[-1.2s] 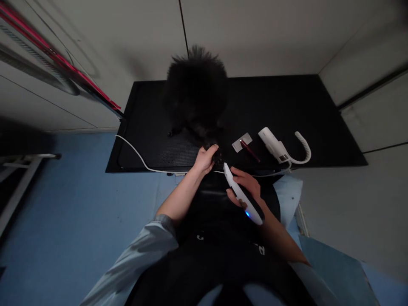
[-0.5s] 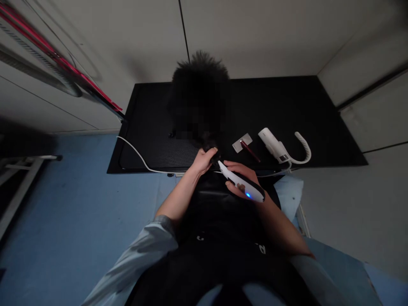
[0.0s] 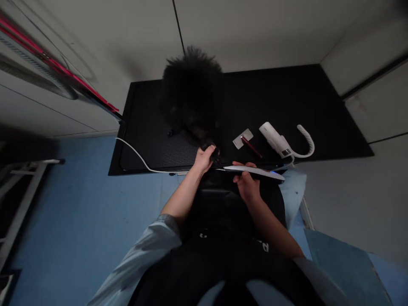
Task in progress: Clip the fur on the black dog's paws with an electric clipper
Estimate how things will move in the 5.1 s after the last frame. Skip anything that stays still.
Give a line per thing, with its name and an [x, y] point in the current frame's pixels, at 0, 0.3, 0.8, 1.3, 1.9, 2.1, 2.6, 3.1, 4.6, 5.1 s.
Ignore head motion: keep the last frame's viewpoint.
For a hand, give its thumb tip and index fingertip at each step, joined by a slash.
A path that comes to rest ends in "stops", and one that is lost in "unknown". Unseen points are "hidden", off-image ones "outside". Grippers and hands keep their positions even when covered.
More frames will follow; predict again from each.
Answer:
white and black electric clipper: [254, 172] [246, 176] [255, 179] [256, 173] [248, 169] [246, 175] [259, 187] [261, 183] [241, 196] [236, 194]
fluffy black dog: [193, 94] [191, 96] [193, 97] [194, 96] [186, 108] [186, 107] [187, 124] [181, 124] [167, 123] [165, 124]
left hand: [216, 146]/[213, 148] [217, 145]/[215, 147] [217, 144]/[215, 147] [218, 146]/[214, 149] [197, 147]/[194, 145] [213, 144]/[207, 143] [231, 153]/[231, 154] [229, 148]/[230, 147] [229, 141]/[227, 150] [226, 139]/[227, 147]
right hand: [241, 171]/[245, 167] [232, 174]/[240, 170] [240, 175]/[246, 169] [243, 169]/[245, 164] [240, 166]/[242, 164] [235, 175]/[239, 169] [247, 186]/[252, 177] [255, 181]/[254, 173] [228, 194]/[236, 183] [228, 189]/[235, 181]

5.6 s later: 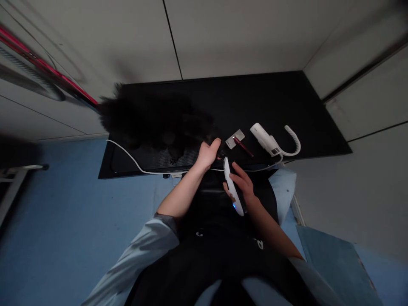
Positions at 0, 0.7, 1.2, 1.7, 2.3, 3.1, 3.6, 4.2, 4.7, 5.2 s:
white and black electric clipper: [233, 187] [253, 173] [247, 175] [239, 174] [237, 174] [240, 162] [229, 184] [235, 175] [229, 169] [223, 178]
fluffy black dog: [157, 120] [156, 123] [154, 123] [150, 123] [148, 123] [149, 124] [150, 123] [154, 125] stops
left hand: [221, 136]/[220, 145] [221, 140]/[220, 137] [219, 137]/[218, 136] [216, 136]/[216, 137] [213, 137]/[215, 140] [210, 139]/[211, 138] [209, 137]/[209, 143] [210, 133]/[212, 135] [213, 134]/[213, 139] [214, 134]/[212, 140]
right hand: [230, 185]/[237, 177] [239, 171]/[251, 167] [234, 172]/[244, 168] [226, 171]/[236, 162] [227, 181]/[234, 162] [242, 161]/[239, 153] [211, 181]/[222, 170] [214, 175]/[223, 162] [215, 172]/[227, 160] [210, 176]/[219, 166]

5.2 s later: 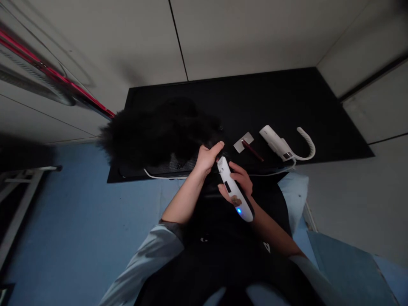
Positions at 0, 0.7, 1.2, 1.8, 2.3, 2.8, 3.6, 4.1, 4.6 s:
white and black electric clipper: [235, 190] [242, 181] [253, 173] [239, 162] [265, 148] [262, 144] [267, 160] [253, 173] [222, 170]
fluffy black dog: [161, 134] [157, 125] [173, 131] [179, 132] [179, 132] [179, 132] [174, 126] [169, 126] [167, 128]
left hand: [224, 142]/[222, 148] [210, 140]/[208, 136] [216, 117]/[222, 118] [232, 147]/[229, 146] [230, 143]/[225, 145] [227, 145]/[222, 149] [228, 134]/[224, 137] [228, 130]/[223, 133] [227, 124]/[221, 127]
right hand: [220, 187]/[231, 178] [232, 183]/[235, 175] [247, 173]/[244, 171] [227, 164]/[228, 158] [260, 149]/[259, 144] [257, 142]/[257, 139] [250, 159]/[259, 151] [232, 171]/[244, 159] [214, 171]/[219, 161]

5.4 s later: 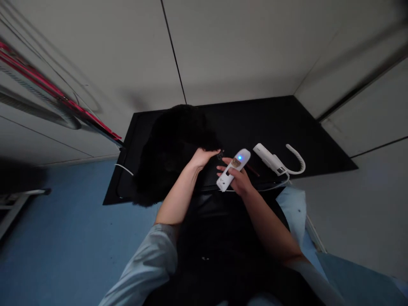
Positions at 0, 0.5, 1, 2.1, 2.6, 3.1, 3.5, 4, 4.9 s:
white and black electric clipper: [233, 169] [238, 176] [251, 161] [251, 178] [245, 175] [245, 175] [239, 173] [243, 182] [240, 179]
fluffy black dog: [174, 150] [173, 150] [177, 152] [175, 150] [174, 148] [171, 150] [168, 147] [173, 147] [182, 147]
left hand: [222, 150]/[220, 148] [201, 137]/[206, 146] [206, 142]/[212, 151] [204, 144]/[209, 151] [203, 143]/[209, 150] [205, 145]/[210, 151] [207, 145]/[209, 151] unknown
right hand: [227, 168]/[223, 163] [233, 173]/[229, 169] [248, 161]/[242, 157] [242, 187]/[237, 175] [238, 175]/[239, 168] [236, 173]/[238, 168] [231, 172]/[231, 169] [239, 178]/[236, 183] [238, 173]/[236, 176]

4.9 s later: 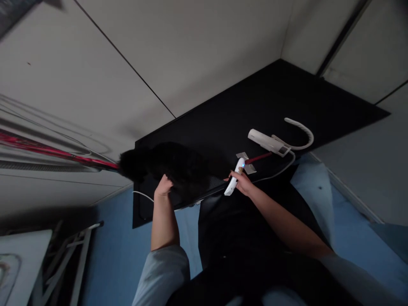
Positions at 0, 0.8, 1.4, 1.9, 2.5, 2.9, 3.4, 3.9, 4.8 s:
white and black electric clipper: [235, 177] [262, 196] [236, 194] [224, 207] [217, 208] [218, 209] [215, 206] [220, 206] [219, 201]
fluffy black dog: [167, 166] [153, 171] [141, 173] [138, 174] [136, 173] [141, 174] [140, 174] [138, 174] [141, 176]
left hand: [180, 177]/[175, 173] [199, 158]/[204, 173] [195, 160]/[195, 173] [192, 160]/[192, 173] [187, 156]/[192, 167] [187, 156]/[191, 164] [185, 155]/[190, 162] [182, 155]/[187, 162] [184, 162]/[185, 163]
right hand: [230, 172]/[231, 174] [254, 198]/[250, 186] [220, 199]/[224, 186] [212, 208]/[212, 197] [209, 208]/[210, 199] [208, 204]/[211, 196] [208, 202]/[207, 194] [212, 204]/[209, 196] [213, 204]/[209, 195]

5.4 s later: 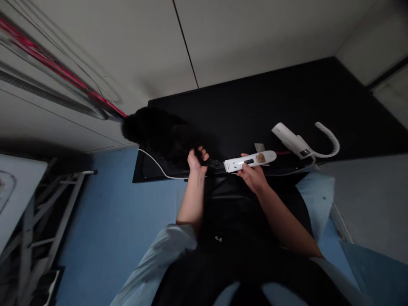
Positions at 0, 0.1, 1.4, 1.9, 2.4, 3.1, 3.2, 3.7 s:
white and black electric clipper: [251, 161] [251, 164] [242, 161] [228, 147] [222, 161] [219, 149] [218, 148] [216, 151]
left hand: [194, 147]/[196, 149] [193, 146]/[196, 149] [189, 142]/[193, 149] [191, 142]/[193, 147] [187, 140]/[191, 145] [174, 142]/[180, 140] stops
right hand: [242, 164]/[242, 159] [239, 163]/[242, 159] [228, 165]/[233, 152] [212, 157]/[214, 148] [210, 169]/[209, 158] [215, 148]/[214, 147] stops

